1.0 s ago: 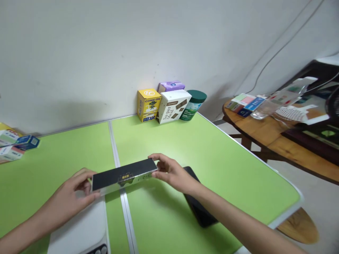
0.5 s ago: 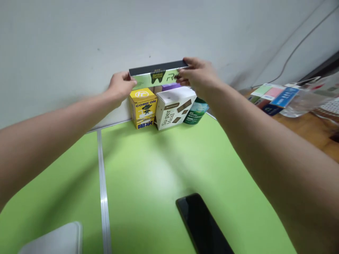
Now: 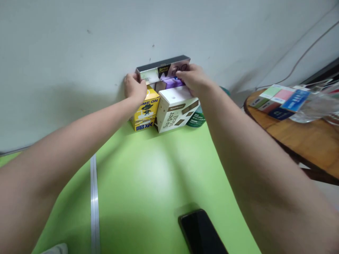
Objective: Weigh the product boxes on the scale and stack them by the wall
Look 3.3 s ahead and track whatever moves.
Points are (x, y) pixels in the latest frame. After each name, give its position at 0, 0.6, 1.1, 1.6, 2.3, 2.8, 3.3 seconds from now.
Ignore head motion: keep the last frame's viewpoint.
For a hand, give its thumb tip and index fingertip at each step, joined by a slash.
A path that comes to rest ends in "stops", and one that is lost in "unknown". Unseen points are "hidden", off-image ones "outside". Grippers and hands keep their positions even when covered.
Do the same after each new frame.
black and silver long box: (164, 70) (157, 73) (164, 70) (172, 70) (167, 73) stops
light green and white long box: outside outside outside outside outside outside (6, 159)
left hand: (141, 83)/(140, 79) (115, 102)/(121, 94) (150, 93)/(148, 75) (161, 92)/(150, 76) (17, 242)/(42, 208) outside outside
right hand: (175, 77)/(174, 73) (179, 82)/(185, 62) (182, 75)/(177, 66) (188, 86)/(186, 78) outside outside outside

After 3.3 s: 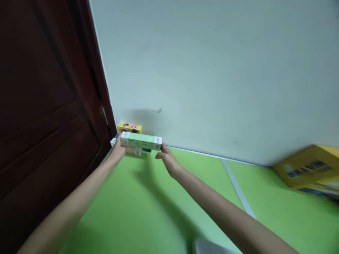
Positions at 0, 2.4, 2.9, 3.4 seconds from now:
light green and white long box: (141, 141) hidden outside outside

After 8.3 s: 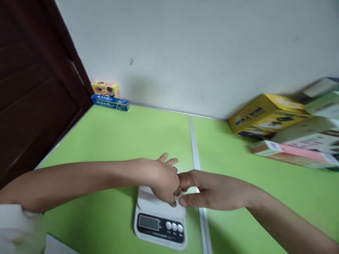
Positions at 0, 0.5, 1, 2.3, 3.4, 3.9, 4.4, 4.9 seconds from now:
blue toothpaste box: (111, 102) (111, 102) (115, 104) (160, 178) (221, 189) (303, 169) (286, 153) (289, 160)
left hand: (178, 204)/(172, 197) (119, 115)/(123, 117) (102, 107)/(96, 100) (132, 199)/(118, 171) (184, 207)/(177, 173) (279, 186)/(287, 158) (269, 158)/(271, 138) (271, 162)/(271, 140)
right hand: (179, 204)/(175, 208) (127, 116)/(125, 110) (123, 113)/(121, 107) (200, 206)/(194, 188) (308, 239)/(289, 211) outside outside outside

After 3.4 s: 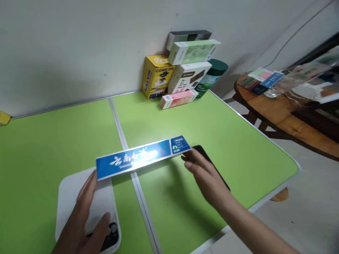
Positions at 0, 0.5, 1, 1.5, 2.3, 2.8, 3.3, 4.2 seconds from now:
blue toothpaste box: (143, 157) (188, 108) (181, 102) (181, 106) stops
yellow cream puff snack box: (4, 119) (4, 119) (4, 119) (4, 119) (4, 119) (4, 119) outside (91, 191)
left hand: (105, 206)/(95, 175) (173, 129)/(170, 107) (167, 111)/(163, 96) (167, 114)/(163, 98) (37, 224)/(51, 220) outside outside outside/(45, 224)
right hand: (182, 161)/(177, 145) (212, 110)/(209, 108) (206, 102)/(204, 95) (206, 108)/(206, 99) (11, 241)/(19, 232) outside outside (125, 217)/(122, 180)

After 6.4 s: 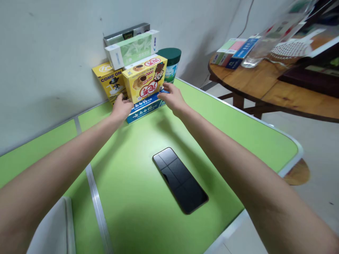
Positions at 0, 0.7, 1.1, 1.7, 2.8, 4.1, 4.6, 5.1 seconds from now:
yellow cream puff snack box: (145, 79) (115, 97) (115, 97) (115, 97) (131, 96) outside outside outside
white digital kitchen scale: (56, 229) (56, 229) (60, 249) outside stops
left hand: (133, 106)/(124, 93) outside unknown
right hand: (157, 96)/(157, 85) outside outside/(73, 219) outside/(80, 210) (150, 104)/(140, 82) (45, 253)/(56, 210) outside outside

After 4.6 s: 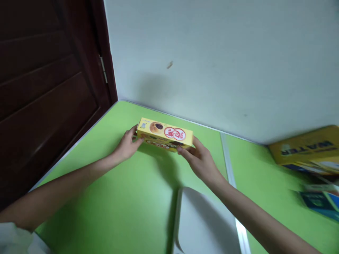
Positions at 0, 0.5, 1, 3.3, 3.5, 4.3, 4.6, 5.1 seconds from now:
blue toothpaste box: (323, 203) hidden hidden (219, 198) (197, 201) (199, 164) (173, 120) (169, 110)
yellow cream puff snack box: (165, 135) (134, 95) (133, 96) (133, 93) stops
left hand: (143, 137)/(143, 126) (124, 96)/(123, 93) (125, 105)/(119, 95) (218, 228)/(200, 180) (178, 218)/(167, 177) (161, 156)/(162, 141) (152, 118)/(154, 108) (151, 116)/(152, 102)
right hand: (177, 146)/(177, 135) (140, 102)/(144, 97) (142, 109)/(141, 104) outside/(331, 253) outside/(279, 241) (235, 186)/(234, 170) (191, 130)/(195, 121) (187, 121)/(187, 116)

